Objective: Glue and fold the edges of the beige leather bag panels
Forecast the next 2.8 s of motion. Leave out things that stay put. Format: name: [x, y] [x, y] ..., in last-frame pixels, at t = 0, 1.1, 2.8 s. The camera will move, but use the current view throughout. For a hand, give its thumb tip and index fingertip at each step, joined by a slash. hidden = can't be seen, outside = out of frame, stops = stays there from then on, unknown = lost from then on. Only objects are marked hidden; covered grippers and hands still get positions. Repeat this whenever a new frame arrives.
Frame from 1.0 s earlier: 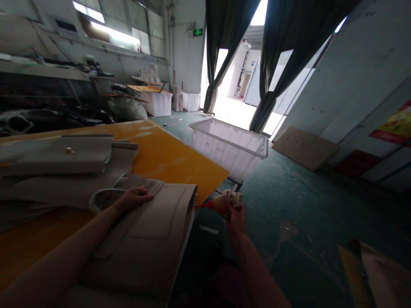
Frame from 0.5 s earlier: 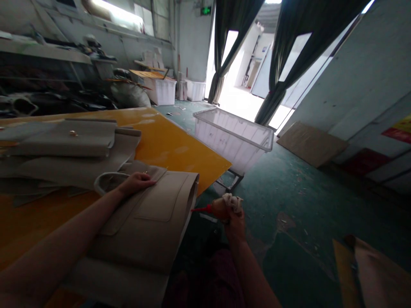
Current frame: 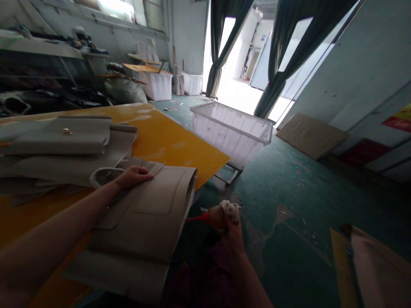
right hand: [226, 211]/[232, 206] [224, 211]/[232, 206] [220, 221]/[229, 212]

